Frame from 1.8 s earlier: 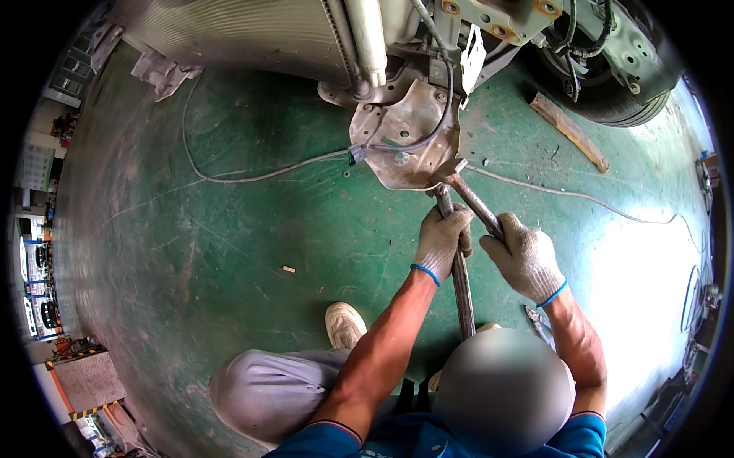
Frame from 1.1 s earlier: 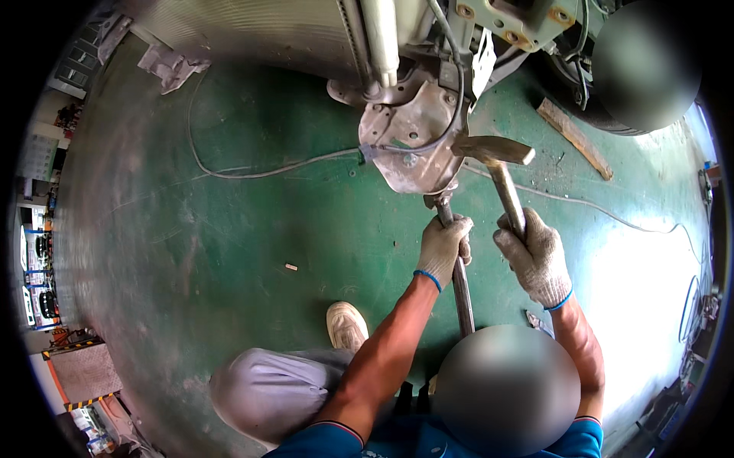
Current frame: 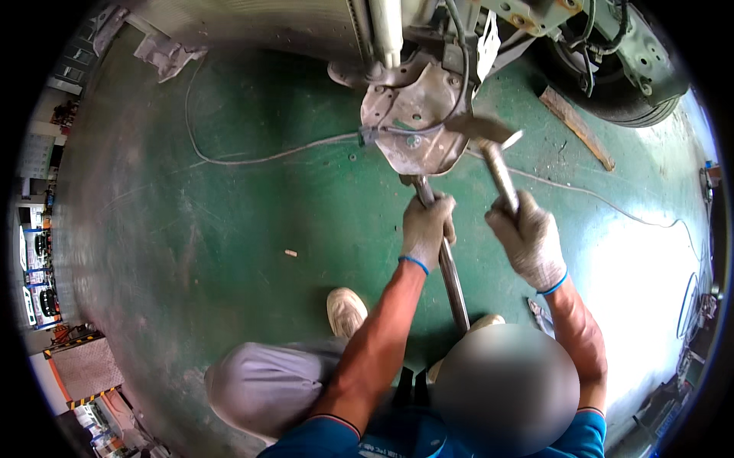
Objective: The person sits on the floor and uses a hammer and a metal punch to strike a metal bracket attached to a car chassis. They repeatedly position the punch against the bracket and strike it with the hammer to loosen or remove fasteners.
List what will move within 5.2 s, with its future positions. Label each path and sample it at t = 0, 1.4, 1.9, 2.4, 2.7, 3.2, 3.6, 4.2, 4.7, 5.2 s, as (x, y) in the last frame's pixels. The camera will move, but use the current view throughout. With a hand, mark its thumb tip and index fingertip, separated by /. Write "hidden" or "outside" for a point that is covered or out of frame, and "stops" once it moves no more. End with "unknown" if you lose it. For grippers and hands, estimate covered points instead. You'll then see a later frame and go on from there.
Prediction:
small steel hammer with narrow head: (500, 174) (477, 197) (512, 187) (547, 155) (498, 184) (513, 159) (516, 155) (487, 162) (484, 173) (491, 242)
heavy steel club hammer: (443, 250) (453, 247) (432, 256) (432, 263) (428, 262) (452, 253) (451, 256) (443, 254) (443, 256) (402, 275)
left hand: (450, 198)/(446, 203) (464, 207)/(461, 211) (441, 213)/(438, 216) (442, 218)/(438, 219) (436, 221)/(434, 225) (467, 201)/(462, 204) (464, 205)/(461, 208) (451, 206)/(449, 208) (451, 208)/(447, 214) (404, 245)/(391, 252)
right hand: (488, 219)/(501, 212) (476, 232)/(492, 231) (502, 223)/(508, 220) (528, 197)/(531, 187) (502, 215)/(511, 210) (512, 199)/(522, 189) (509, 198)/(522, 189) (500, 198)/(517, 191) (501, 207)/(513, 201) (485, 256)/(493, 262)

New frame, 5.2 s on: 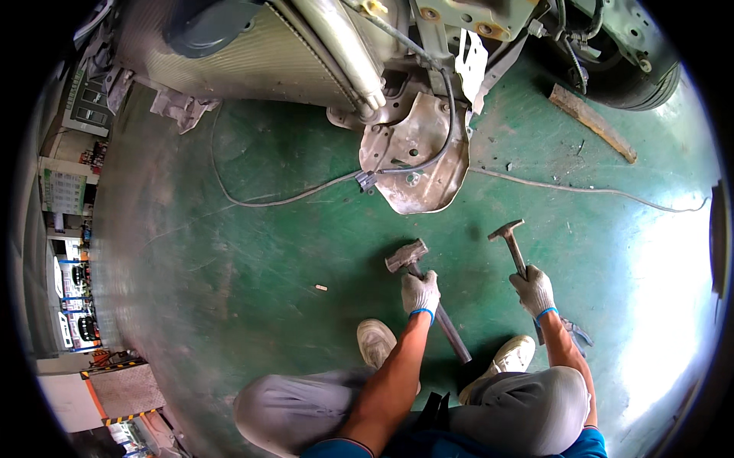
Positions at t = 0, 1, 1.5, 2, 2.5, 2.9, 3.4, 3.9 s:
small steel hammer with narrow head: (518, 261) (512, 276) stops
black cable with connector: (445, 143) (445, 143) (445, 143) (445, 143) (463, 123) (505, 120) (470, 106) (470, 106)
left hand: (432, 272)/(421, 279) (397, 172)/(402, 164) (406, 179)/(411, 170) (410, 187)/(418, 182) (414, 177)/(422, 166) (407, 167)/(414, 159) (399, 158)/(402, 149) (392, 147)/(397, 137)
right hand: (512, 276)/(522, 281) (441, 190)/(437, 182) (444, 198)/(439, 186) (456, 186)/(473, 183) (452, 201)/(438, 193) (516, 206)/(505, 190) (462, 151)/(455, 155) (457, 143)/(454, 146)

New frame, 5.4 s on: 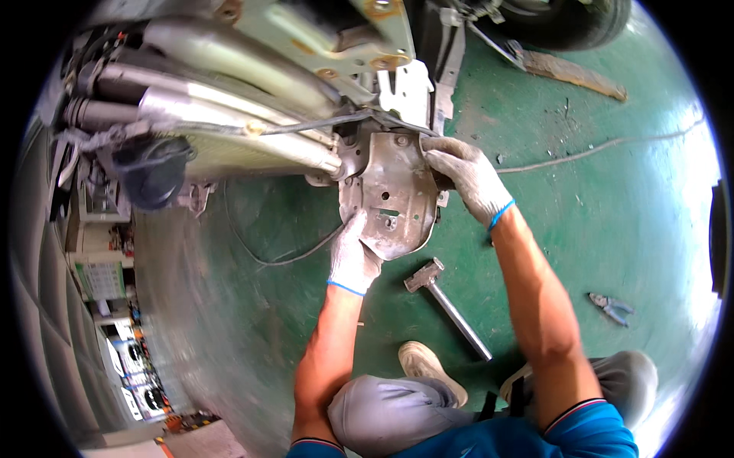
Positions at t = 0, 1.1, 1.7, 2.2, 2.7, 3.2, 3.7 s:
small steel hammer with narrow head: hidden (527, 255) (504, 213) (463, 206) (482, 229) (517, 234) (428, 195)
black cable with connector: (407, 126) (412, 153) (410, 182) (413, 178) (440, 189) (419, 141) (419, 141)
left hand: (360, 210)/(366, 197) (379, 132)/(392, 122) (389, 275)/(384, 238) (373, 263)/(376, 229) (426, 291)/(436, 258) (397, 236)/(415, 223) (417, 240)/(421, 210)
right hand: (430, 152)/(424, 150) (529, 286)/(528, 272) (497, 237)/(494, 245) (448, 240)/(449, 241) (479, 250)/(481, 250) (530, 262)/(538, 257) (494, 191)/(496, 175)

